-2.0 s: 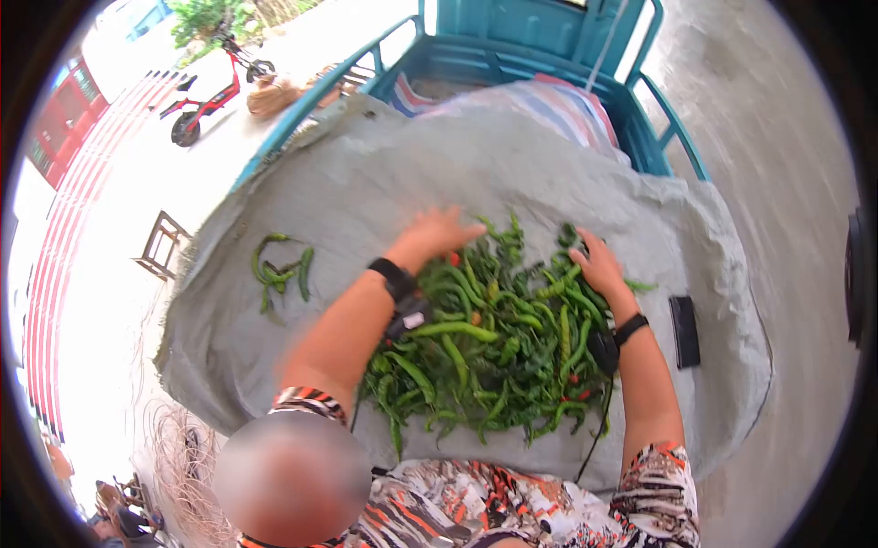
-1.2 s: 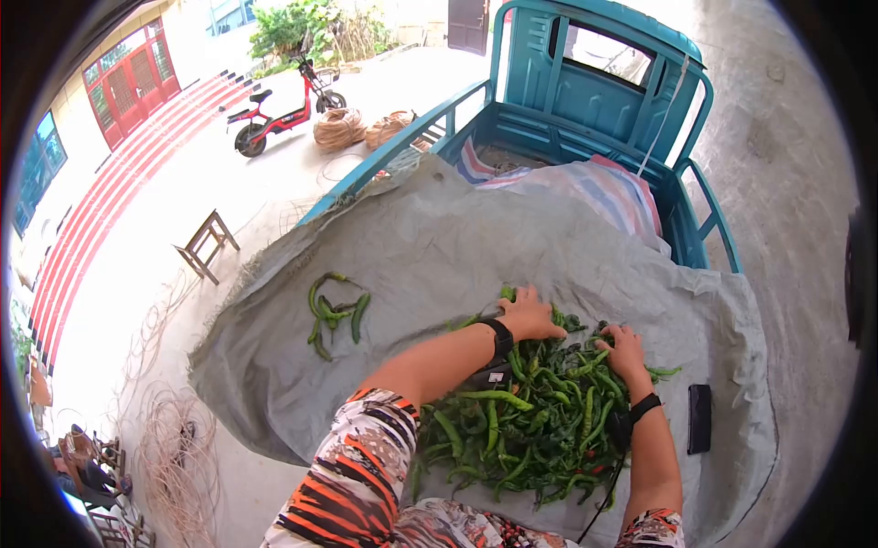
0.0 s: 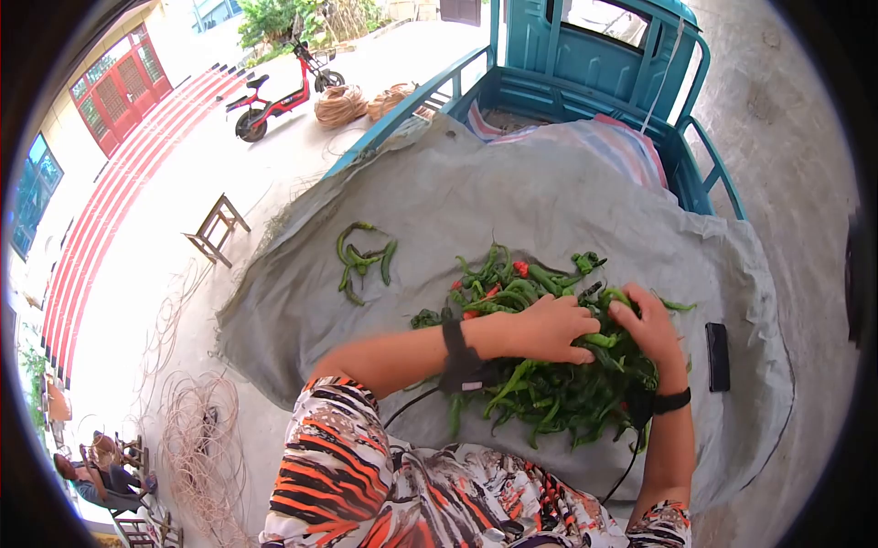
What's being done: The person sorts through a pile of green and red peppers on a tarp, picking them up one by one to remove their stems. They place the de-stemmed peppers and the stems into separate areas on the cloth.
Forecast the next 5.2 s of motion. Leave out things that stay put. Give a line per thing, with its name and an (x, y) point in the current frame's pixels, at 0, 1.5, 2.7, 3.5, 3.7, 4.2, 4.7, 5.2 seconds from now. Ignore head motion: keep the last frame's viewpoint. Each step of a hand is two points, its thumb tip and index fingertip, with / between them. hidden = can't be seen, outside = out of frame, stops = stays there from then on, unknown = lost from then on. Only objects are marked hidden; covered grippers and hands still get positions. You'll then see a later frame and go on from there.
long green pepper: hidden (583, 271) (656, 303) hidden hidden hidden hidden hidden
bent green pepper: hidden hidden (574, 296) (662, 303) (677, 308) stops
left hand: (584, 360)/(581, 335) (579, 295)/(585, 287) (566, 295)/(572, 330) (565, 332)/(581, 313) (574, 355)/(597, 320) (579, 370)/(610, 327) (574, 340)/(583, 331) (587, 394)/(605, 390)
right hand: (614, 310)/(618, 306) (616, 355)/(605, 351) (709, 343)/(703, 325) (665, 338)/(658, 318) (612, 345)/(607, 322) (602, 352)/(598, 355) (658, 347)/(648, 354) (638, 336)/(615, 332)

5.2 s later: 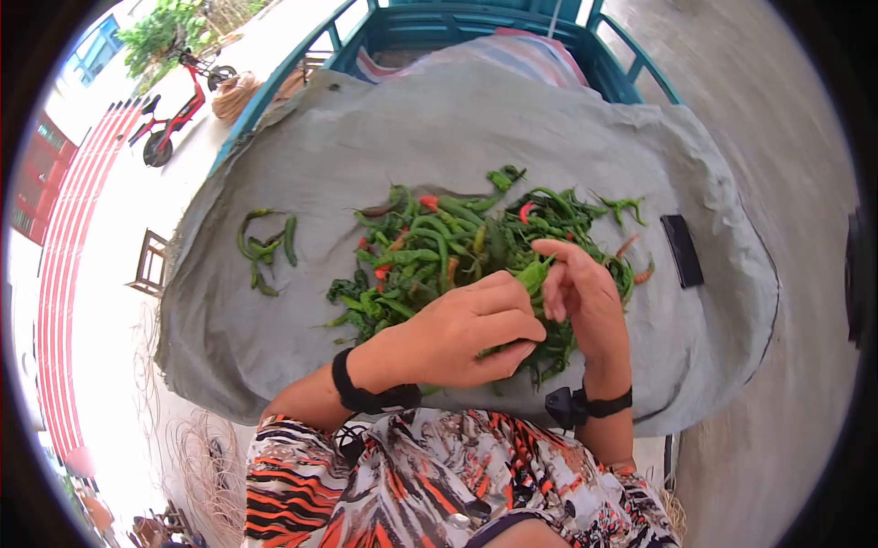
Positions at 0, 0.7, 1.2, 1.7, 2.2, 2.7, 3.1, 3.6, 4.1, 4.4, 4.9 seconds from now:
long light green pepper: hidden hidden hidden hidden hidden hidden (471, 302) (493, 321) (589, 235) stops
small wrinkled green pepper: (532, 277) (572, 222) (595, 187) stops
long green pepper: hidden (548, 294) (533, 280) (525, 273) hidden hidden hidden hidden hidden hidden hidden
curved green pepper: hidden hidden (522, 313) (522, 313) (516, 297) (509, 281) hidden hidden hidden hidden hidden
left hand: (520, 341)/(539, 334) (499, 313)/(512, 297) (487, 304)/(494, 287) (498, 289)/(510, 280) (498, 317)/(522, 296) (509, 290)/(511, 272) (460, 317)/(461, 291) (482, 331)/(481, 309) (485, 256)/(471, 229) (488, 253)/(485, 223) (511, 302)/(519, 274)
right hand: (571, 253)/(543, 253) (621, 264)/(613, 250) (588, 283)/(588, 263) (555, 307)/(548, 289) (623, 277)/(626, 257) (533, 318)/(521, 312) (627, 277)/(606, 255) (540, 301)/(519, 292) (655, 278)/(636, 256) (622, 277)/(606, 260) (534, 320)/(533, 284)

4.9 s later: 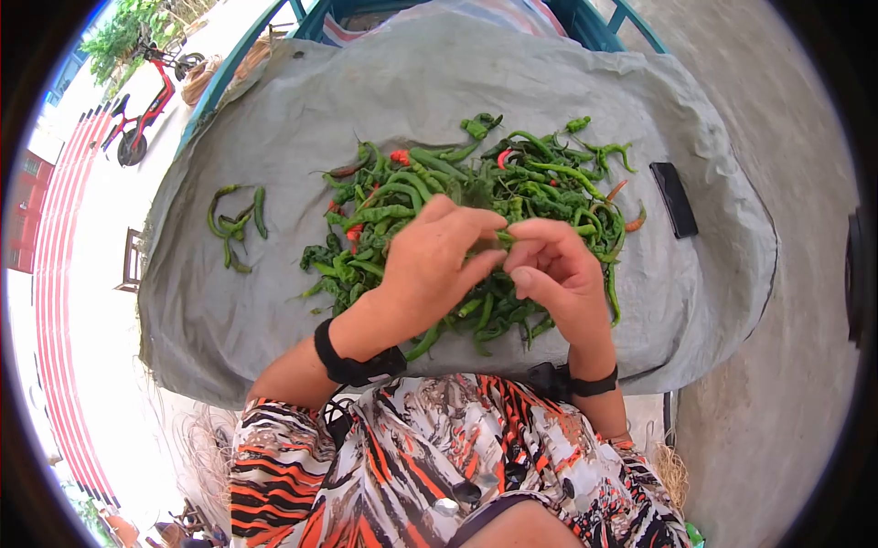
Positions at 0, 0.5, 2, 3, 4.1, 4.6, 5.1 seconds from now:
yellowish green pepper: (502, 237) (601, 167) hidden hidden hidden hidden hidden
left hand: (490, 254)/(496, 222) (445, 236)/(461, 202) (452, 231)/(443, 187) (443, 225)/(435, 204) (481, 227)/(473, 213) (464, 271)/(471, 248) (460, 247)/(459, 233)
right hand: (517, 272)/(513, 232) (644, 218)/(632, 195) (627, 216)/(616, 191) (539, 258)/(515, 257) (507, 274)/(504, 282) (582, 228)/(554, 212) (495, 285)/(490, 263)

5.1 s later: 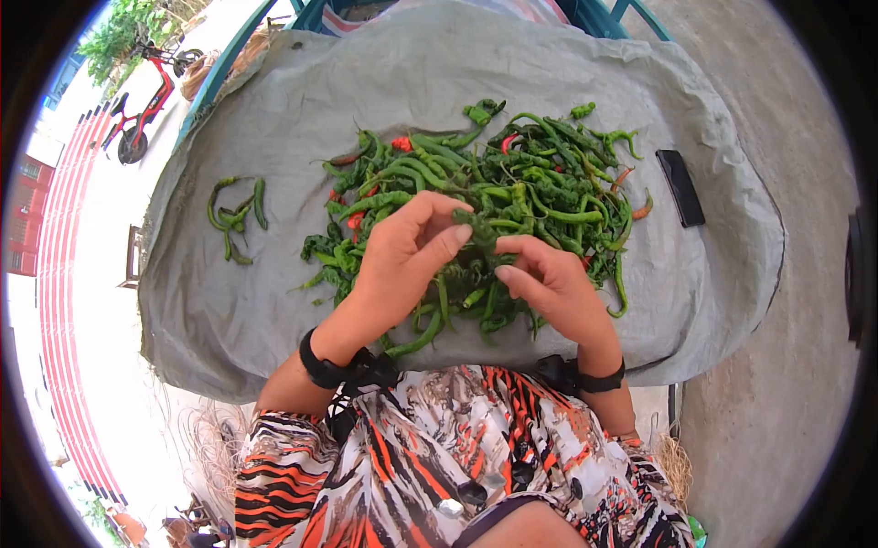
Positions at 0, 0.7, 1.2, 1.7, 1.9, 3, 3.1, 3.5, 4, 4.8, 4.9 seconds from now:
wrinkled dark green pepper: (483, 236) (553, 182) hidden hidden hidden hidden hidden hidden hidden hidden hidden
thick green pepper: hidden hidden (491, 257) (476, 236) (571, 159) hidden hidden hidden hidden hidden hidden
curled dark green pepper: hidden hidden hidden hidden hidden (467, 274) (469, 273) (479, 260) (454, 217) hidden hidden
smooth green pepper: hidden hidden hidden hidden hidden hidden hidden hidden hidden (499, 272) (515, 256)
left hand: (464, 234)/(463, 219) (457, 270)/(458, 240) (481, 259)/(478, 240) (462, 241)/(454, 215) (446, 248)/(438, 216) (455, 296)/(452, 265) (453, 300)/(456, 273) (456, 292)/(459, 261) (436, 250)/(430, 222) (429, 259)/(441, 239) (434, 270)/(445, 248)
right hand: (501, 274)/(495, 251) (525, 232)/(511, 229) (577, 225)/(571, 198) (518, 265)/(510, 261) (586, 224)/(580, 199) (648, 214)/(628, 185) (631, 214)/(617, 187) (532, 269)/(531, 235) (528, 266)/(528, 244) (505, 282)/(500, 268) (530, 266)/(535, 247)

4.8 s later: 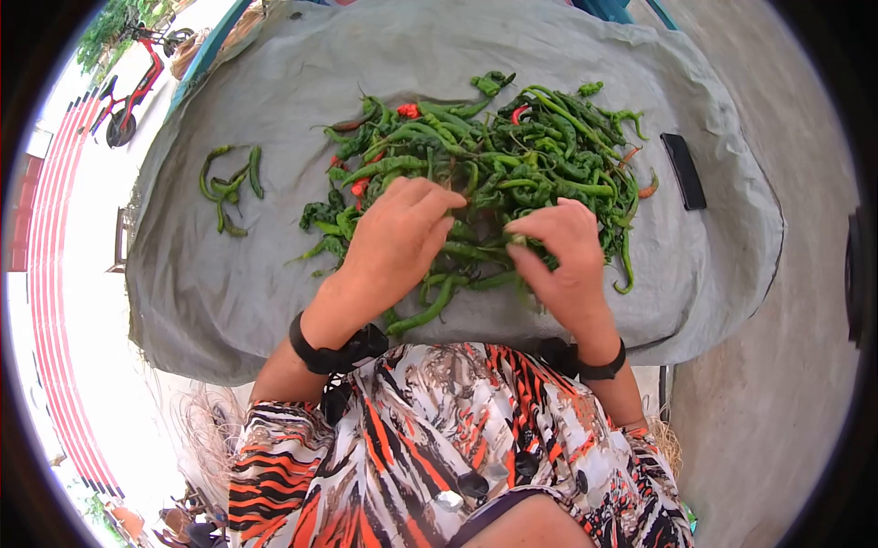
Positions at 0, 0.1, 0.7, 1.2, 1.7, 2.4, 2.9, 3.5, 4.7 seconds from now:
smooth green pepper: (516, 240) (536, 222) hidden hidden hidden hidden hidden hidden hidden
smooth dark green pepper: hidden hidden (469, 242) (486, 236) (625, 163) hidden hidden hidden hidden
long slender green pepper: hidden (499, 267) (499, 267) (499, 267) (494, 260) (434, 206) hidden hidden hidden
curved green pepper: (428, 312) (428, 312) (428, 312) (428, 312) (428, 312) (428, 312) (451, 283) (460, 186) hidden
wrinkled dark green pepper: hidden hidden (513, 307) (513, 307) (513, 307) (513, 307) (513, 307) (538, 264) hidden
left hand: (443, 225)/(456, 204) (448, 236)/(460, 213) (437, 241)/(450, 226) (465, 238)/(473, 211) (471, 278)/(499, 274) (434, 220)/(434, 196) (452, 298)/(441, 278) (471, 225)/(458, 224) (502, 266)/(503, 243)
right hand: (521, 251)/(518, 235) (550, 233)/(557, 213) (562, 236)/(565, 206) (488, 261)/(482, 219) (636, 178)/(658, 158) (512, 252)/(504, 242) (616, 204)/(593, 195) (563, 278)/(557, 251) (635, 155)/(604, 143)

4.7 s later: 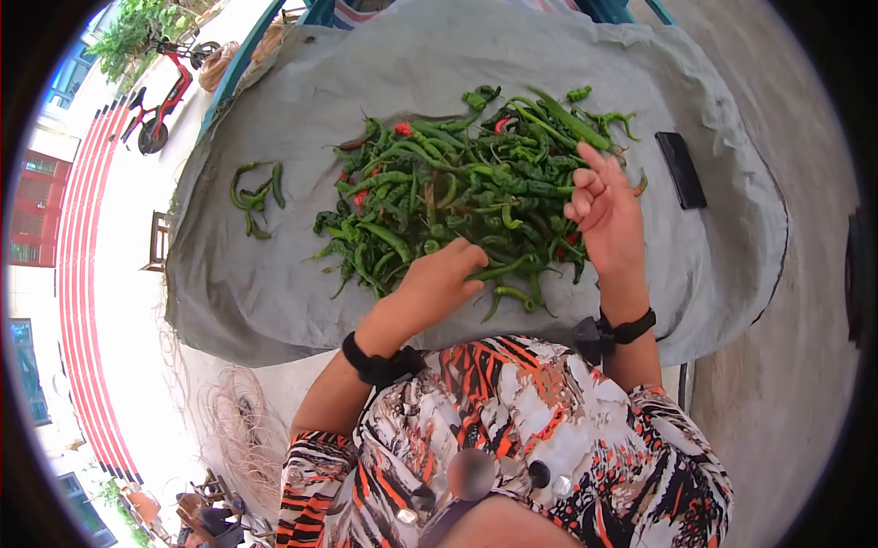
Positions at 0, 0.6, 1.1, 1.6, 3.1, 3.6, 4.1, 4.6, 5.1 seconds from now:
long light green pepper: (501, 269) (460, 220) (604, 162) hidden hidden hidden hidden hidden hidden
small bent green pepper: (509, 293) (509, 293) (507, 293) (511, 229) hidden hidden hidden hidden hidden
plump green pepper: hidden hidden hidden hidden hidden hidden (436, 240) (458, 215) hidden
left hand: (480, 283)/(481, 259) (491, 249)/(485, 232) (483, 293)/(479, 287) (396, 247)/(396, 258) (381, 255)/(372, 238) (415, 245)/(412, 233) (426, 262)/(426, 241) (387, 228)/(367, 198) (370, 225)/(356, 209)
right hand: (615, 163)/(580, 153) (503, 282)/(502, 275) (586, 205)/(557, 195) (510, 245)/(508, 233) (577, 175)/(602, 139) (471, 252)/(461, 236) (449, 238)/(444, 224) (509, 193)/(489, 187) (519, 205)/(508, 187)

